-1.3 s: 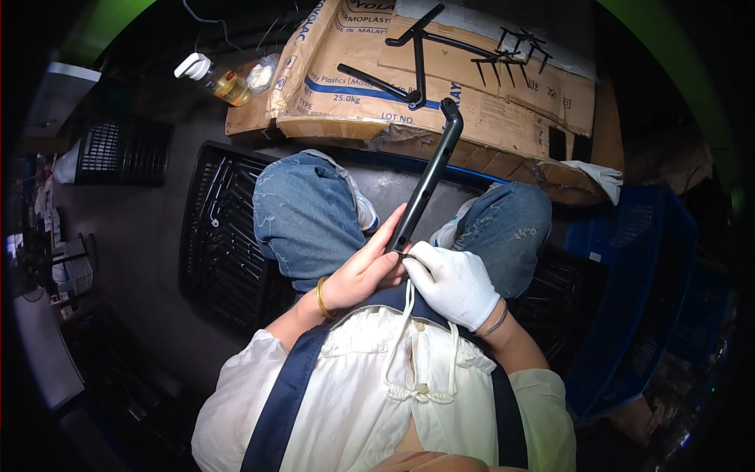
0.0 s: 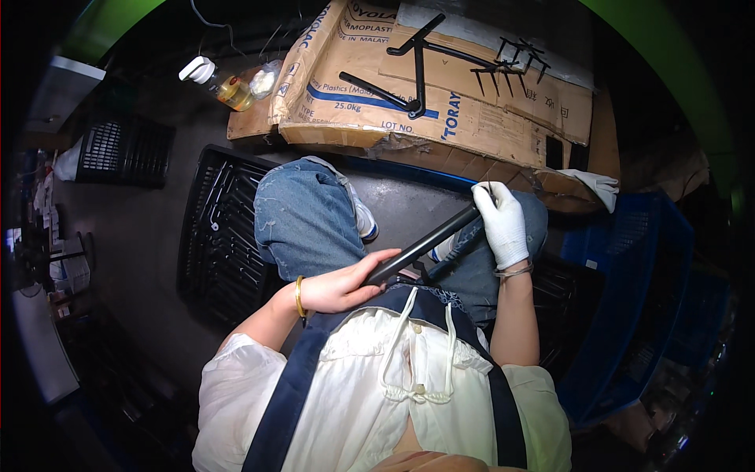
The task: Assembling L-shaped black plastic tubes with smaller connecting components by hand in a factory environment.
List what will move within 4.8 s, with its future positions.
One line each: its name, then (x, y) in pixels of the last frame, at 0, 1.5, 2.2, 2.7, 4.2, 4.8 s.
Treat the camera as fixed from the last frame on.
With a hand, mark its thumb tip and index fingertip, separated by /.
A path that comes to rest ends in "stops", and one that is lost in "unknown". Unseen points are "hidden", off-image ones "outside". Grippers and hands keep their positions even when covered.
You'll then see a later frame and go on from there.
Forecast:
black L-shaped plastic tube: (431, 240) (399, 244) (399, 256) (399, 214) (386, 220) (381, 224)
small black trimming knife: (492, 195) (414, 250) hidden hidden (408, 237) (393, 251)
left hand: (380, 292)/(400, 253) (402, 247)/(406, 238) (400, 260)/(404, 251) (394, 212)/(392, 200) (397, 275)/(389, 258) (387, 254)/(383, 243)
right hand: (475, 189)/(474, 190) (416, 258)/(422, 256) (455, 221)/(462, 225) (405, 226)/(412, 197) (406, 256)/(412, 257) (398, 260)/(399, 261)

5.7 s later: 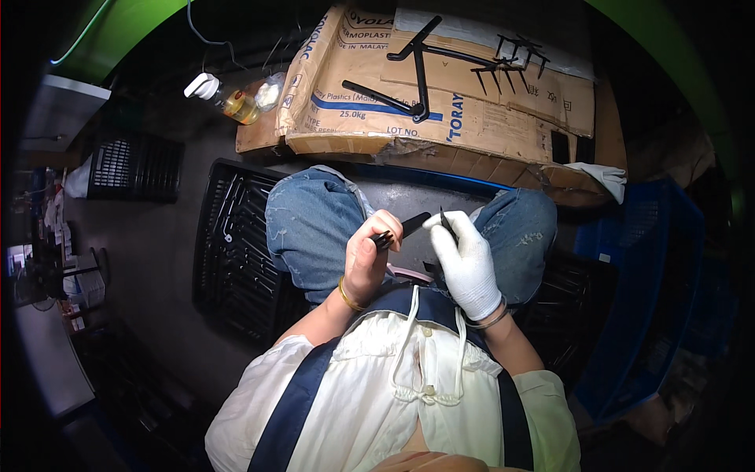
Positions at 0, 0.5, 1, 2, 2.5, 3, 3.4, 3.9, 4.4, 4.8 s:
black L-shaped plastic tube: (399, 231) (381, 236) (395, 232) (237, 183) hidden hidden hidden hidden hidden hidden
black L-shaped plastic tube: (467, 57) (467, 57) (467, 57) (467, 57) (467, 57) (467, 57) (464, 58) (477, 48) (540, 81) (477, 71)
bunch of branched black plastic sprues: (511, 63) (511, 63) (511, 63) (511, 63) (511, 63) (511, 63) (511, 63) (511, 63) (517, 95) (477, 86)
small black trimming knife: (447, 227) (437, 257) (428, 282) (480, 236) (500, 216) (503, 100) hidden hidden hidden hidden
left hand: (369, 245)/(394, 247) (338, 177)/(369, 185) (367, 166)/(401, 172) (219, 170)/(226, 160) (266, 174)/(243, 170) (440, 130)/(443, 116) (448, 141)/(450, 128) (448, 139)/(447, 129) (446, 117)/(441, 111) (488, 102)/(482, 97)
right hand: (436, 229)/(432, 227) (404, 245)/(412, 237) (406, 288)/(417, 280) (478, 240)/(472, 238) (492, 218)/(486, 207) (491, 98)/(494, 99) (469, 65)/(474, 56) (480, 58)/(488, 60) (553, 93)/(554, 88) (500, 112)/(502, 90)

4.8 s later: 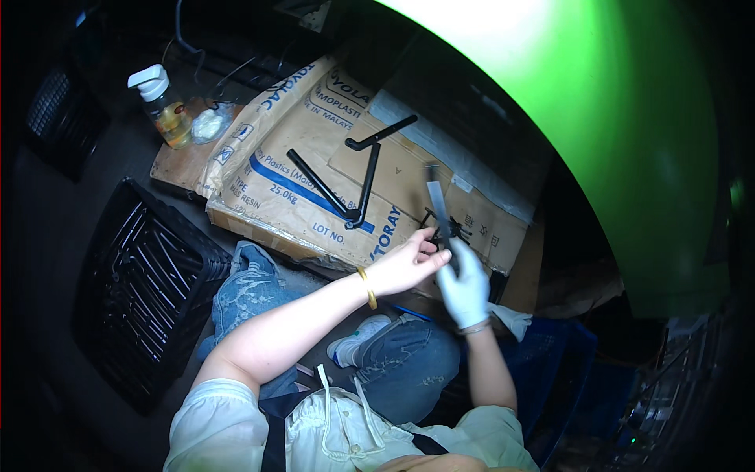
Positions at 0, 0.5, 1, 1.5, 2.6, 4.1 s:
black L-shaped plastic tube: (442, 218) (388, 200) (375, 194) (354, 194) (338, 186) (260, 155)
bunch of branched black plastic sprues: (434, 231) (435, 241) (418, 256) (387, 249) hidden hidden
left hand: (442, 257)/(432, 240) (396, 197)/(398, 201) (377, 189)/(384, 191) (356, 177)/(367, 183) (341, 170)/(349, 176) (255, 143)/(269, 138)
right hand: (444, 262)/(455, 240) (452, 246)/(472, 219) (437, 244)/(444, 239) (392, 246)/(412, 240) (592, 414)/(585, 413) (345, 185)/(353, 179)

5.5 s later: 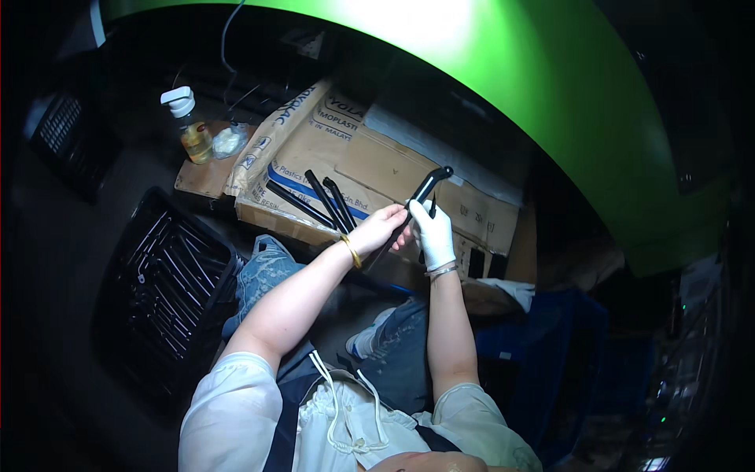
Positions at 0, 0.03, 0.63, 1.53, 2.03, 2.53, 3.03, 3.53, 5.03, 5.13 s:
black L-shaped plastic tube: (408, 212) (413, 217) (429, 273) (402, 196) (413, 217) (417, 226) (416, 232) (416, 234) (396, 193) (400, 193)
small black trimming knife: (431, 216) (438, 220) (440, 287) (417, 219) (396, 235) (375, 252) (372, 253) (370, 255) (390, 241) (389, 241)
left hand: (406, 209)/(414, 215) (410, 217)/(417, 223) (396, 321)/(410, 296) (379, 231)/(390, 211) (368, 210)/(382, 224) (370, 214)/(385, 231) (370, 219)/(383, 237) (370, 220)/(383, 239) (380, 229)/(382, 215) (383, 235)/(384, 221)
right hand: (418, 199)/(412, 202) (420, 208)/(413, 211) (444, 261)/(428, 255) (413, 232)/(404, 229) (388, 250)/(383, 245) (383, 258)/(380, 252) (383, 261)/(383, 259) (380, 265)/(380, 262) (396, 248)/(393, 251) (394, 249)/(392, 252)

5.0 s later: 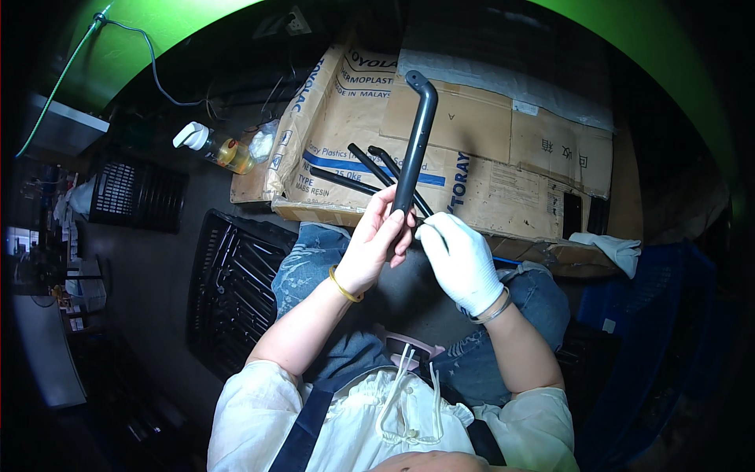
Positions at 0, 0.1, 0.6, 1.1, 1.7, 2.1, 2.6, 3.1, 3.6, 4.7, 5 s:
black L-shaped plastic tube: (414, 156) (420, 154) (422, 160) (419, 161) (424, 173) (472, 211) (505, 203) (518, 202) (494, 219) (383, 282) (380, 287)
small black trimming knife: (420, 221) (418, 221) hidden hidden (441, 205) (528, 169) (559, 192) (572, 198) (537, 206) (432, 232) (428, 235)
left hand: (399, 210)/(406, 188) (406, 216)/(413, 194) (412, 223)/(409, 191) (410, 222)/(407, 191) (403, 213)/(416, 201) (442, 264)/(445, 234) (445, 263)/(449, 236) (392, 208)/(447, 222) (386, 200)/(441, 205) (416, 235)/(428, 229) (418, 239)/(428, 232)
right hand: (427, 230)/(428, 231) (423, 232)/(426, 233) (420, 234)/(426, 235) (416, 232)/(425, 234) (435, 209)/(445, 207) (501, 157)/(503, 155) (577, 155)/(562, 139) (601, 161)/(587, 146) (550, 161)/(537, 154) (437, 241)/(438, 237) (432, 245)/(435, 239)

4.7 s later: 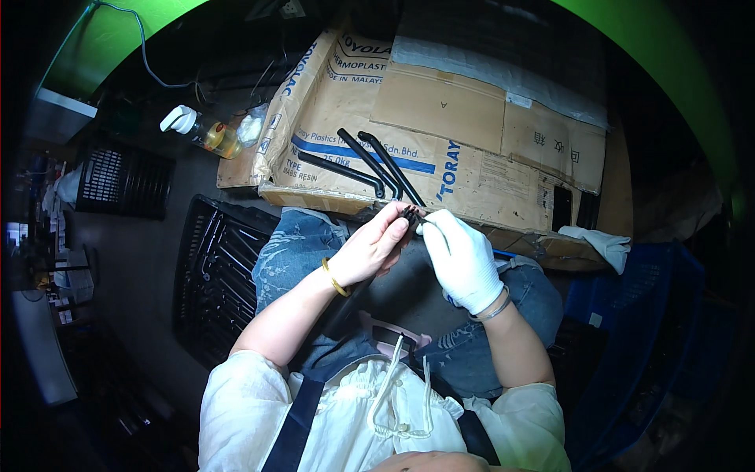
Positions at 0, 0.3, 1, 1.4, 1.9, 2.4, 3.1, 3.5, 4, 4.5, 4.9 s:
black L-shaped plastic tube: (372, 269) (368, 274) (373, 263) (404, 203) (394, 220) (392, 205) (375, 190) (378, 193) (391, 208) (352, 236) (513, 221)
small black trimming knife: (422, 219) (418, 222) (417, 222) (428, 214) (411, 227) (388, 244) (386, 238) (415, 200) (425, 208) (383, 257) hidden
left hand: (406, 222)/(418, 216) (408, 226)/(418, 219) (408, 223)/(412, 216) (387, 194)/(397, 185) (381, 220)/(389, 204) (367, 241)/(367, 214) (379, 241)/(364, 209) (371, 243)/(361, 215) (370, 222)/(369, 209) (289, 149)/(318, 156) (356, 150)/(381, 153)
right hand: (428, 229)/(429, 225) (422, 233)/(426, 227) (421, 231)/(426, 229) (399, 214)/(414, 197) (391, 232)/(386, 203) (391, 254)/(391, 242) (391, 249)/(396, 247) (410, 216)/(410, 214) (397, 210)/(401, 211) (357, 273)/(378, 261) (487, 274)/(486, 283)

